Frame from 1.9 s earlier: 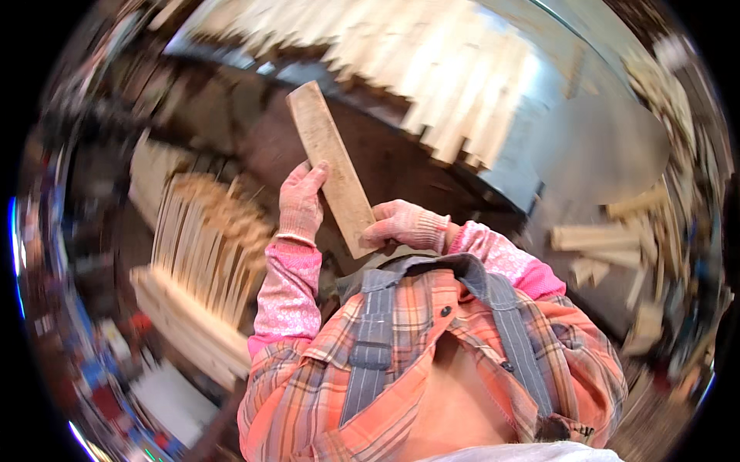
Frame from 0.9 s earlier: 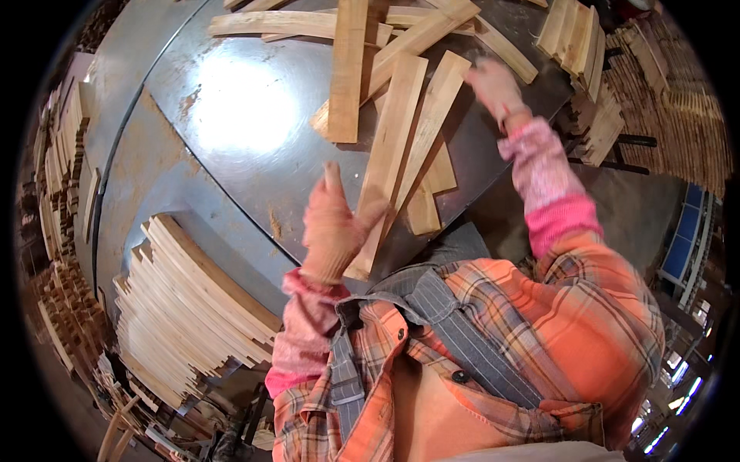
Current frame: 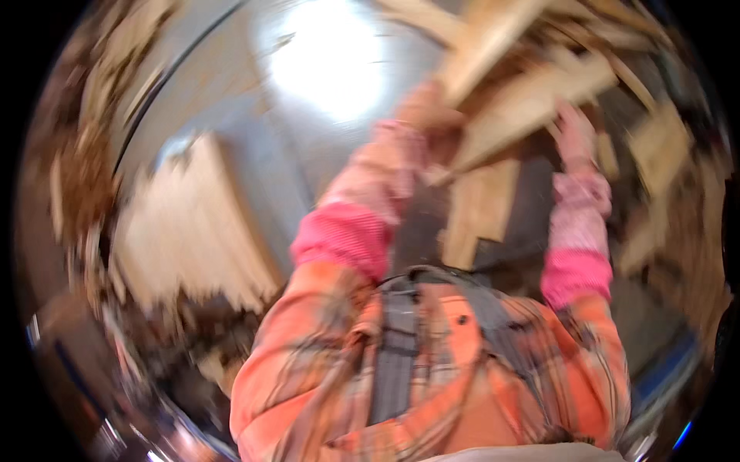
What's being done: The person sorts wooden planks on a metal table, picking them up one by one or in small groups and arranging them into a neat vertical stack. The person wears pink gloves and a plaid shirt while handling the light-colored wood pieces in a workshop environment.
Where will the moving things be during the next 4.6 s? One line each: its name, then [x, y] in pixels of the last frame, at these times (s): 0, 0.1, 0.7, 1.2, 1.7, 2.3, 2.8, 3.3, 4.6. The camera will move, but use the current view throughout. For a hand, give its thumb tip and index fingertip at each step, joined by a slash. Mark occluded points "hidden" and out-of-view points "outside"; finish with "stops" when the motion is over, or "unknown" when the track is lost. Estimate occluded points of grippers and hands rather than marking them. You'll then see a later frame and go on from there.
tan wooden plank: [486, 49] [493, 48] [490, 81] [461, 92] stops
bunch of pale wooden planks: [532, 106] [523, 127] [466, 212] [262, 200] [244, 209] [274, 213] [283, 221] [240, 214] [229, 229]
light wooden plank: hidden hidden [193, 265] [193, 265] [204, 229] [218, 224] [216, 224] [193, 284] [460, 98]
left hand: [460, 123]/[445, 103] [458, 133]/[448, 114] [432, 236]/[424, 181] [281, 228]/[272, 207] [262, 253]/[252, 234] [267, 239]/[239, 225] [244, 219]/[239, 213] [223, 291]/[213, 261] [429, 153]/[410, 136]
right hand: [542, 119]/[549, 113] [533, 115]/[527, 113] [477, 150]/[463, 145] [260, 200]/[278, 185] [243, 236]/[259, 180] [268, 215]/[282, 188] [282, 227]/[293, 196] [241, 229]/[251, 181] [554, 120]/[564, 106]

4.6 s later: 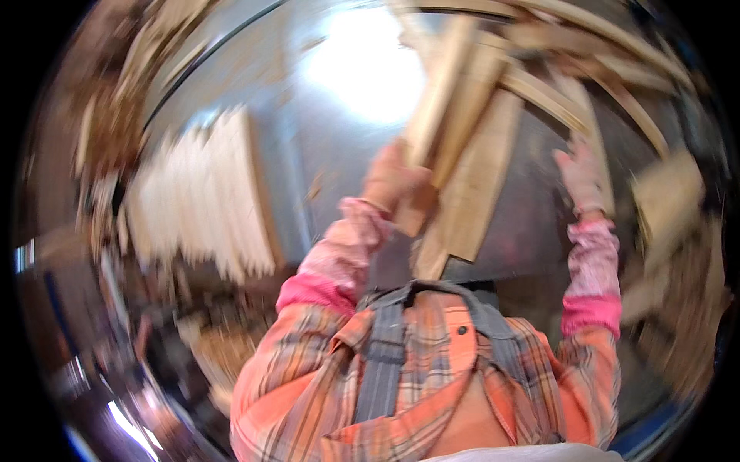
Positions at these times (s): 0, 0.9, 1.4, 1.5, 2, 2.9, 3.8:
tan wooden plank: [468, 110] [344, 156] [319, 161] [317, 164] hidden hidden hidden
light wooden plank: [435, 115] [314, 160] [302, 153] [304, 159] [322, 167] [251, 232] [240, 226]
curved pale wooden plank: hidden [385, 14] [337, 174] [338, 177] [352, 190] [273, 213] [254, 221]
curved light wooden plank: [543, 98] [543, 98] [543, 98] [449, 55] [371, 166] [265, 213] [263, 222]
pair of curved wooden planks: [474, 191] [474, 191] [474, 191] [474, 191] [474, 191] [458, 165] [476, 160]
left hand: [420, 173]/[405, 156] [356, 223]/[352, 200] [359, 183]/[307, 182] [358, 188]/[307, 186] [355, 178]/[313, 187] [240, 218]/[262, 191] [268, 233]/[240, 221]
right hand: [552, 146]/[564, 133] [404, 83]/[423, 47] [414, 145]/[418, 125] [471, 89]/[475, 66] [394, 196]/[396, 183] [462, 236]/[486, 195] [494, 217]/[519, 192]

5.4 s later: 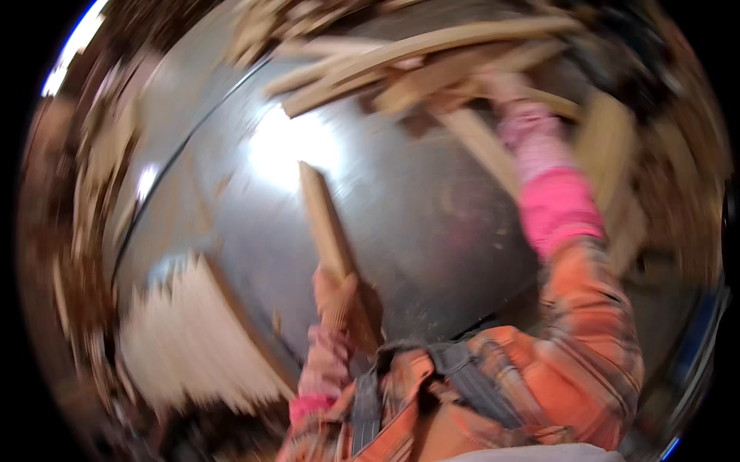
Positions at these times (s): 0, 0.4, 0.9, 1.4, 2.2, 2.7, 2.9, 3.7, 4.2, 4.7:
pair of curved wooden planks: [335, 243] [321, 275] [308, 291] [284, 336] [255, 338] stops
yellowish wooden planks: [509, 87] [478, 88] [367, 226] [286, 318] [266, 335] [255, 332] stops
long curved wooden plank: [434, 44] [434, 44] [434, 44] [434, 44] [434, 44] [434, 44] [370, 71] [332, 222] [293, 170] [313, 318]
left hand: [353, 274]/[337, 264] [348, 293]/[321, 281] [336, 299]/[311, 297] [286, 323]/[285, 303] [286, 350]/[260, 347] [330, 227]/[325, 220] [359, 177]/[357, 174] [272, 260]/[277, 251] [309, 294]/[317, 297] [319, 313]/[309, 319]
right hand: [479, 85]/[486, 86] [498, 81]/[491, 80] [421, 297]/[412, 277] [359, 335]/[354, 319] [383, 306]/[382, 293] [390, 76]/[395, 61] [356, 57]/[365, 41] [384, 216]/[356, 181] [319, 192]/[316, 157] [331, 286]/[314, 250]

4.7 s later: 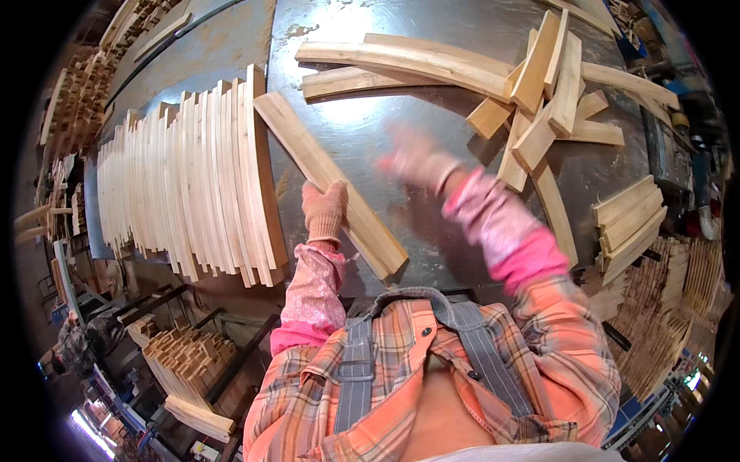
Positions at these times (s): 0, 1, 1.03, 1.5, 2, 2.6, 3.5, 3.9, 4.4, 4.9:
long curved wooden plank: [330, 185] [314, 181] [318, 177] [319, 133] [321, 117] [305, 165] [287, 177] [277, 171] hidden hidden
curved pale wooden plank: [405, 61] [335, 172] [338, 170] [338, 127] [327, 119] [321, 162] [303, 176] [290, 171] hidden hidden
flat tan wooden plank: [535, 62] [535, 62] [535, 62] [535, 62] [535, 62] [535, 62] [535, 62] [535, 62] [535, 62] [528, 124]
thin pale wooden plank: [557, 52] [557, 52] [557, 52] [555, 56] [548, 51] [548, 51] [548, 51] [548, 51] [542, 46] [548, 94]
golden wooden plank: [568, 83] [568, 83] [568, 83] [568, 83] [573, 87] [562, 72] [315, 176] [303, 168] [356, 115] [356, 115]
orange-tinted wooden plank: [491, 115] [491, 115] [491, 115] [491, 115] [491, 115] [491, 115] [491, 115] [491, 115] [491, 115] [506, 124]
left hand: [342, 184]/[324, 185] [334, 183]/[290, 174] [334, 183]/[291, 172] [338, 121]/[307, 119] [306, 105]/[312, 104] [328, 167]/[283, 155] [319, 181]/[276, 170] [304, 189]/[277, 160] [384, 138]/[369, 115] [519, 144]/[509, 140]
right hand: [384, 163]/[390, 121] [406, 114]/[425, 99] [437, 99]/[458, 87] [542, 105]/[558, 97] [563, 119]/[565, 113] [556, 96]/[558, 103] [335, 258]/[348, 224] [348, 192]/[353, 167] [530, 69]/[542, 79] [517, 163]/[542, 147]

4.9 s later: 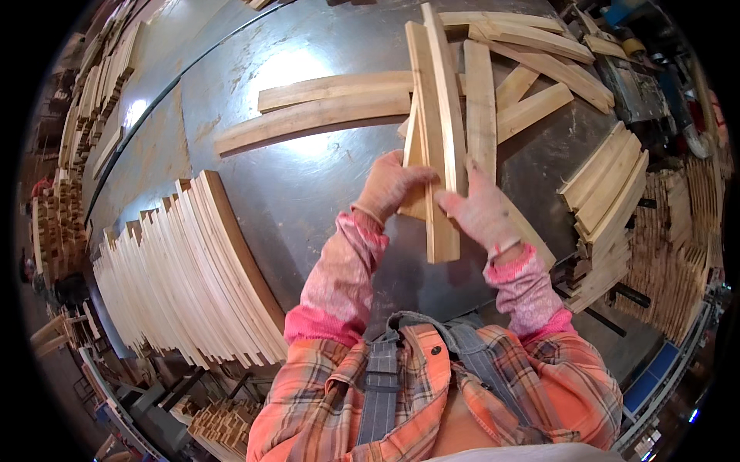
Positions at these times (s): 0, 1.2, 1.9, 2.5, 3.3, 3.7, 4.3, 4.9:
long curved tan plank: [314, 115] [307, 173] [286, 247] [295, 250] [256, 248] hidden hidden hidden
curved knotty wooden plank: [347, 85] [347, 85] [331, 83] [346, 150] [273, 229] [278, 217] [246, 204] [237, 244]
flat tan wooden plank: [432, 150] [268, 252] [268, 248] [277, 253] hidden hidden hidden hidden
thin pale wooden plank: [446, 102] [275, 250] [270, 246] [280, 254] hidden hidden hidden hidden
orange-tinted wooden plank: [413, 156] [249, 257] [242, 245] [246, 267] hidden hidden hidden hidden
left hand: [435, 171]/[428, 167] [293, 264]/[246, 256] [295, 259]/[245, 257] [294, 253]/[255, 233] [318, 311]/[291, 288] [303, 301]/[304, 278] [295, 300]/[271, 275] [249, 292]/[227, 286]
right hand: [441, 193]/[470, 156] [345, 199]/[343, 174] [403, 95]/[402, 74] [369, 155]/[360, 175] [290, 273]/[298, 267] [287, 245]/[292, 247] [253, 221]/[264, 223] [269, 248]/[272, 234]

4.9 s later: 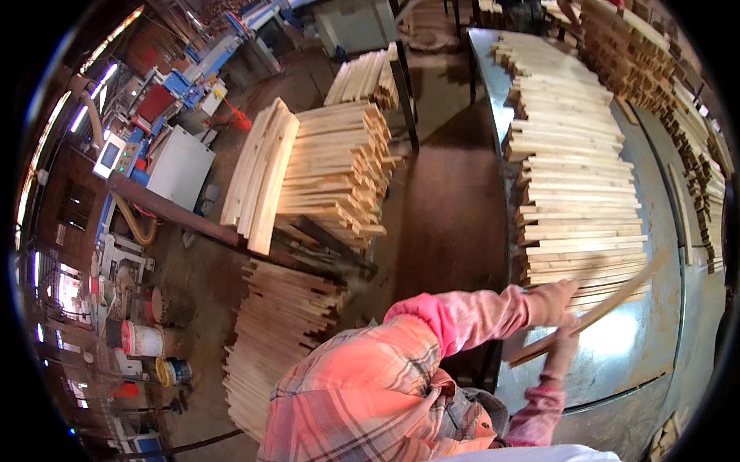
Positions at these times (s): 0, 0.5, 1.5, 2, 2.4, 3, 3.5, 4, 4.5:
curved knotty wooden plank: [592, 314] [378, 216] [270, 187] [273, 174] [264, 166] hidden hidden hidden hidden
straight tan wooden plank: hidden hidden hidden hidden hidden [570, 336] [574, 296] [582, 324] [581, 333]
curved knotty wooden plank: hidden hidden hidden hidden hidden [612, 378] [623, 344] [613, 328] [613, 326]
curved light wooden plank: hidden hidden hidden hidden hidden [643, 254] [643, 254] [643, 254] [633, 279]
left hand: [568, 321]/[571, 290] [386, 226]/[376, 220] [279, 261]/[249, 244] [290, 243]/[276, 242] [283, 231]/[274, 235] [437, 229]/[442, 228] [538, 310]/[554, 282] [556, 342]/[563, 323] [553, 348]/[563, 329]
right hand: [562, 321]/[565, 321] [463, 370]/[484, 350] [369, 255]/[380, 242] [273, 205]/[288, 194] [266, 203]/[282, 191] [530, 340]/[539, 345] [563, 383]/[579, 393] [522, 345]/[519, 344] [638, 288]/[643, 292]

